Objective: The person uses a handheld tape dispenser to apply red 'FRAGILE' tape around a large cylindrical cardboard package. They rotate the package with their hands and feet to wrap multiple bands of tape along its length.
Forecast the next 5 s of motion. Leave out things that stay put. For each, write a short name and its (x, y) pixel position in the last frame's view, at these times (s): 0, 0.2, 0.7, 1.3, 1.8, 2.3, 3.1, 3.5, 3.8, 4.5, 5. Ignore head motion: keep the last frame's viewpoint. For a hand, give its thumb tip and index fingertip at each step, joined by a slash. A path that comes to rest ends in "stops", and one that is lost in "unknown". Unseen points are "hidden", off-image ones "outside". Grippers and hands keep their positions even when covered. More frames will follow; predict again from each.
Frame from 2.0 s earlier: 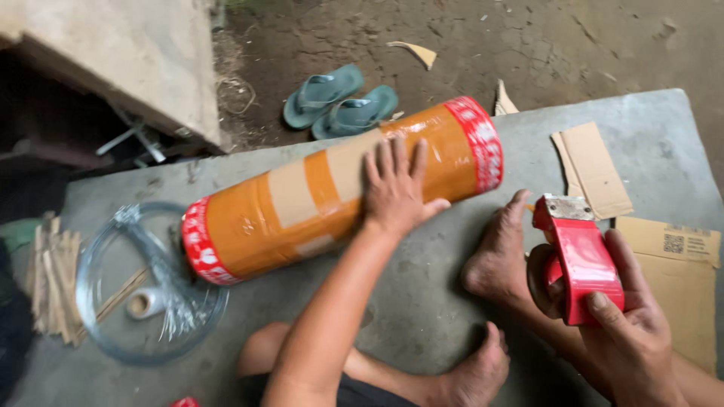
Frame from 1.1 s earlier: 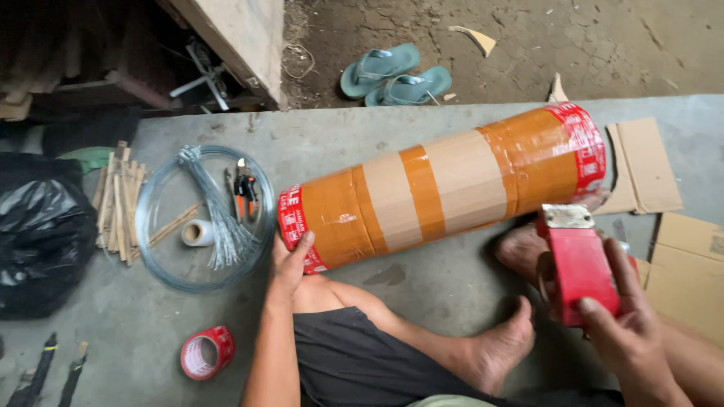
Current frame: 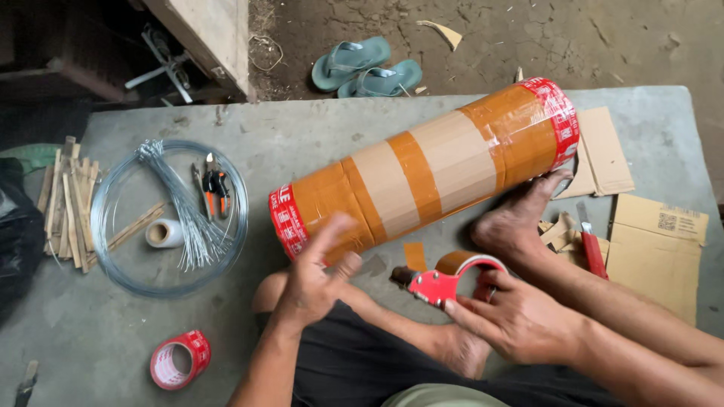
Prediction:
large cylindrical taped cardboard package: (424, 173) (424, 173) (424, 173) (424, 173) (424, 173) (424, 173) (434, 155) (440, 155) (432, 158) (427, 157) (429, 166)
red tape dispenser with brown tape: (448, 280) (441, 303) (454, 313) (466, 314) (484, 284) (425, 215) (416, 185) (437, 190) (434, 177) (421, 223) (411, 232)
left hand: (353, 264)/(340, 226) (380, 254)/(367, 204) (398, 302)/(413, 279) (410, 302)/(409, 294) (413, 269)/(412, 270) (385, 157)/(379, 160) (379, 156)/(377, 157) (365, 154)/(371, 139) (377, 247)/(382, 172) (377, 239)/(384, 163) (381, 240)/(399, 198)
right hand: (483, 334)/(450, 304) (479, 353)/(447, 323) (476, 371)/(446, 344) (473, 380)/(447, 350) (463, 361)/(450, 313) (421, 272)/(435, 225) (411, 253)/(422, 210) (416, 259)/(425, 216) (421, 260)/(429, 215) (437, 303)/(444, 259) (421, 289)/(430, 247)

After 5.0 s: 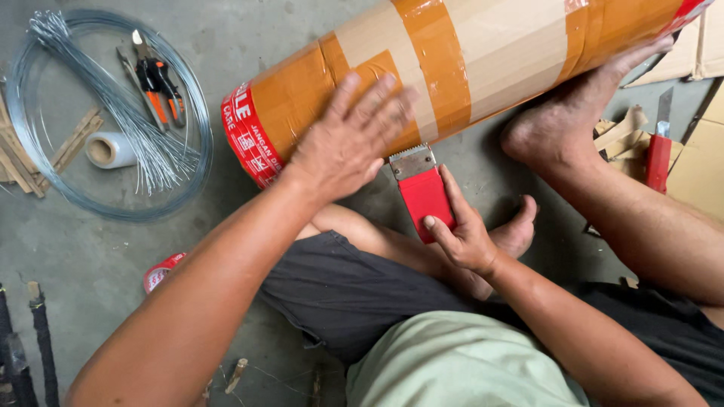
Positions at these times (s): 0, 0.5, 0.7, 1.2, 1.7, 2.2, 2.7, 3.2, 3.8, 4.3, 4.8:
large cylindrical taped cardboard package: (462, 59) (460, 43) (455, 5) outside outside outside outside outside (473, 41) (458, 63) (495, 25)
red tape dispenser with brown tape: (423, 194) (401, 214) (333, 151) outside (388, 22) (419, 94) (397, 114) (397, 114) (397, 114) (419, 105) (464, 201)
left hand: (384, 161)/(411, 105) (365, 179)/(369, 106) (366, 134)/(336, 20) (372, 92)/outside (376, 97)/outside (367, 100)/outside (226, 58)/(226, 18) (195, 53)/(262, 48) (371, 151)/(334, 64) (400, 153)/(357, 52) (405, 154)/(357, 57)
right hand: (429, 221)/(446, 170) (425, 208)/(442, 157) (414, 150)/(433, 94) (403, 27)/outside (434, 174)/(454, 120) (421, 157)/(438, 112) (558, 83)/(600, 56) outside outside (442, 81)/(443, 45) (466, 235)/(486, 174)

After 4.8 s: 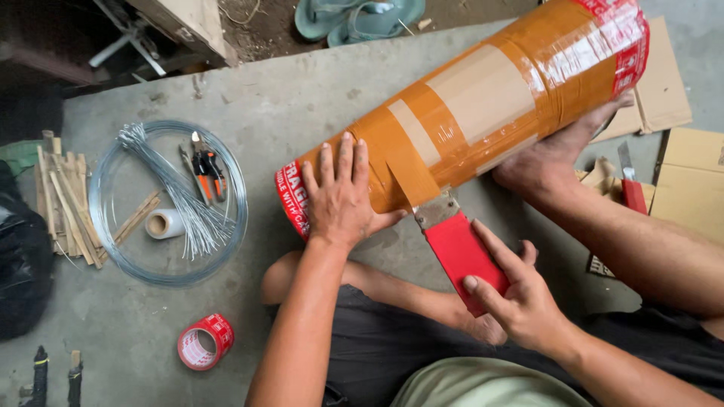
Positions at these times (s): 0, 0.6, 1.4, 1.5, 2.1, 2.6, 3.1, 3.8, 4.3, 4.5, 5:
large cylindrical taped cardboard package: (464, 115) (516, 88) (441, 71) (444, 68) (447, 52) (484, 65) (473, 35) (487, 124) (488, 195) (517, 184) (598, 156)
red tape dispenser with brown tape: (460, 251) (454, 234) (388, 93) (394, 97) (427, 163) (422, 170) (424, 178) (424, 178) (420, 169) (418, 186) (461, 266)
left hand: (406, 214)/(358, 139) (399, 210)/(354, 131) (392, 156)/(351, 69) (393, 153)/(350, 64) (391, 146)/(348, 62) (359, 160)/(319, 93) (258, 141)/(275, 119) (336, 171)/(299, 142) (409, 228)/(370, 152) (409, 226)/(367, 154) (413, 230)/(428, 165)
right hand: (470, 283)/(479, 225) (454, 268)/(465, 218) (389, 71)/(400, 36) (396, 83)/(408, 47) (431, 189)/(443, 145) (421, 181)/(429, 144) (642, 5)/(635, 2) (563, 32)/(610, 5) (415, 161)/(422, 127) (426, 197)/(434, 154) (463, 292)/(473, 241)

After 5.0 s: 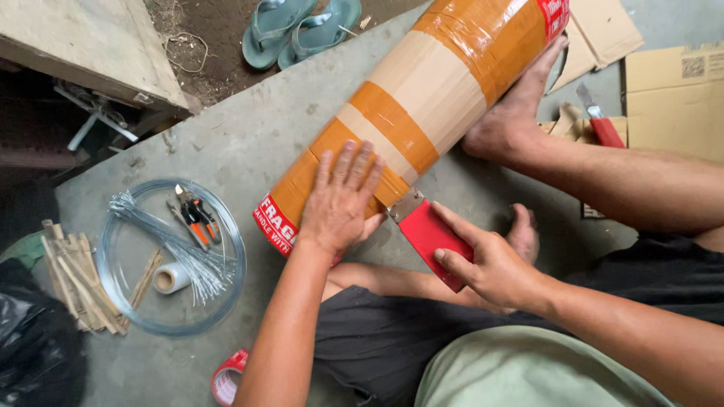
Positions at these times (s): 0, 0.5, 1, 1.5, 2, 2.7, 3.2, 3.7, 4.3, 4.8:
large cylindrical taped cardboard package: (409, 106) (332, 127) (344, 123) (344, 123) (344, 123) (344, 123) (344, 123) (366, 68) (374, 61) (381, 57)
red tape dispenser with brown tape: (432, 237) (471, 269) (491, 154) (494, 176) (470, 227) (437, 277) (417, 237) (397, 209) (397, 207) (403, 205)
left hand: (381, 218)/(368, 153) (390, 216)/(403, 172) (411, 244)/(419, 223) (402, 180)/(414, 174) (408, 180)/(419, 196) (383, 229)/(390, 237) (339, 155)/(339, 159) (329, 130)/(324, 134) (331, 129)/(326, 133) (318, 135)/(303, 96)
right hand: (440, 261)/(436, 209) (449, 247)/(447, 234) (557, 127)/(539, 141) (539, 155)/(529, 173) (512, 233)/(471, 192) (472, 309)/(448, 248) (435, 271)/(425, 209) (409, 232)/(404, 177) (407, 230)/(403, 176) (413, 229)/(409, 173)

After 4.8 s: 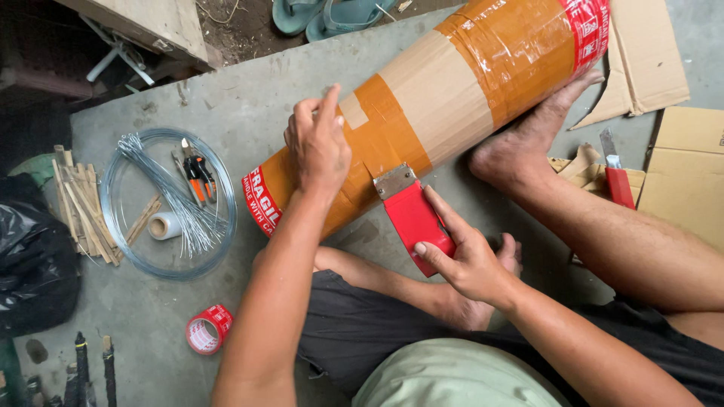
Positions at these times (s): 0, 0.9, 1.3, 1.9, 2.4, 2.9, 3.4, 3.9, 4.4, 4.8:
large cylindrical taped cardboard package: (425, 102) (420, 93) (391, 112) (353, 123) (341, 121) (298, 94) (301, 94) (330, 84) (354, 60) (373, 31)
red tape dispenser with brown tape: (415, 219) (428, 232) (419, 229) (419, 229) (399, 200) (317, 142) (354, 185) (389, 177) (389, 172) (395, 169)
left hand: (351, 126)/(344, 85) (380, 203)/(377, 118) (377, 206)/(372, 118) (379, 203)/(367, 116) (354, 170)/(338, 70) (358, 155)/(316, 54) (354, 159)/(320, 57) (357, 157)/(324, 56) (352, 160)/(336, 56) (310, 161)/(214, 152)
right hand: (418, 247)/(430, 189) (436, 266)/(445, 218) (432, 262)/(443, 212) (442, 255)/(450, 208) (423, 219)/(431, 169) (365, 124)/(372, 72) (400, 200)/(413, 148) (413, 205)/(424, 160) (404, 187)/(413, 145) (597, 8)/outside

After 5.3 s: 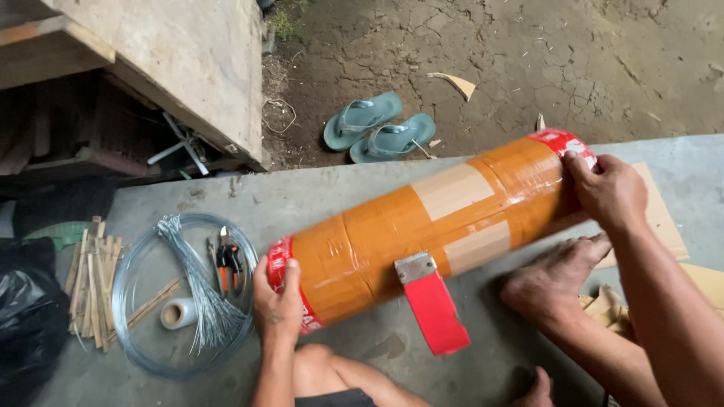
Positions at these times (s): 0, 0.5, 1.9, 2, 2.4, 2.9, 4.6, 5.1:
large cylindrical taped cardboard package: (430, 231) (444, 246) (467, 232) (464, 229) (455, 210) (431, 172) (397, 196) (414, 185)
red tape dispenser with brown tape: (431, 305) (431, 305) (460, 339) (456, 334) (445, 290) (395, 179) (437, 265) (473, 319)
left hand: (291, 260)/(261, 254) (396, 316)/(355, 252) (412, 297)/(379, 214) (410, 294)/(378, 211) (395, 245)/(354, 182) (395, 233)/(351, 160) (381, 207)/(342, 175) (401, 239)/(407, 179)
right hand: (570, 156)/(584, 173) (468, 286)/(482, 237) (468, 368)/(473, 321) (466, 362)/(471, 316) (453, 313)/(460, 271) (392, 166)/(396, 144) (440, 263)/(444, 237) (472, 323)/(469, 291)

